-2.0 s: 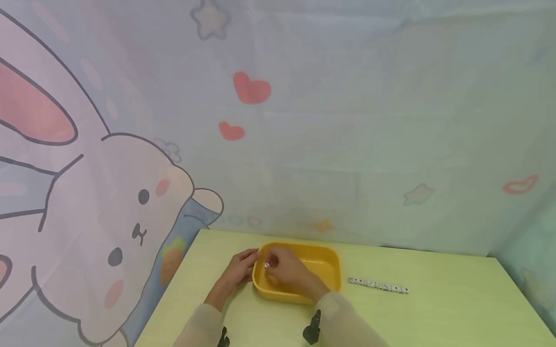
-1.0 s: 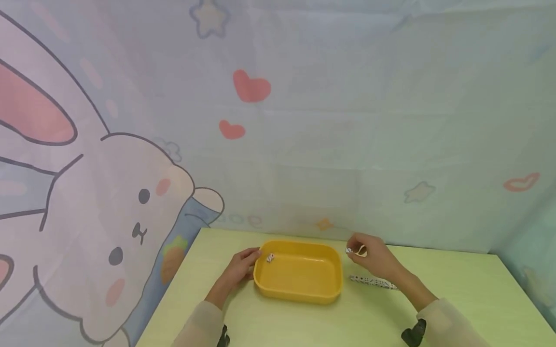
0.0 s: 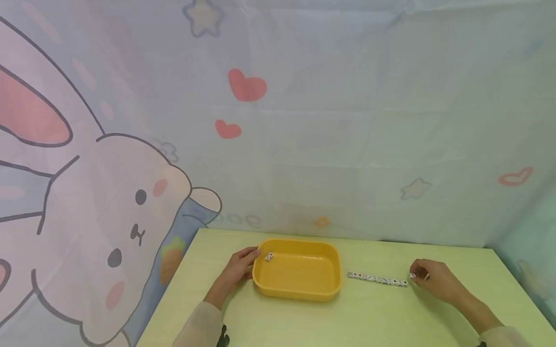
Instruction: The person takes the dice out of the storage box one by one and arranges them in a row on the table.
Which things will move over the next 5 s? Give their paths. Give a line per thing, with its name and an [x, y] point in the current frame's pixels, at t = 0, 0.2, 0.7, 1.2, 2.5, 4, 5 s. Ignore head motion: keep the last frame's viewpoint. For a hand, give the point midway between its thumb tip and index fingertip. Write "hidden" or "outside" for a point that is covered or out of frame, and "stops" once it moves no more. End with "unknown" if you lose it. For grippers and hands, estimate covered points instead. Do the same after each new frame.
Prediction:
small white die: [270, 254] [270, 254] [270, 254] [270, 254] [270, 254] [270, 254] [274, 266]
right hand: [401, 271] [400, 275] [397, 275] [395, 276] [317, 253] [270, 253] [271, 262]

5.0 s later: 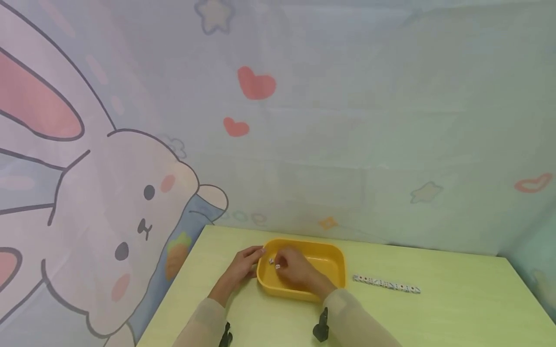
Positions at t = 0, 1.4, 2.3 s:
small white die: [278, 266] [403, 270] hidden
right hand: [275, 262] [390, 266] unknown

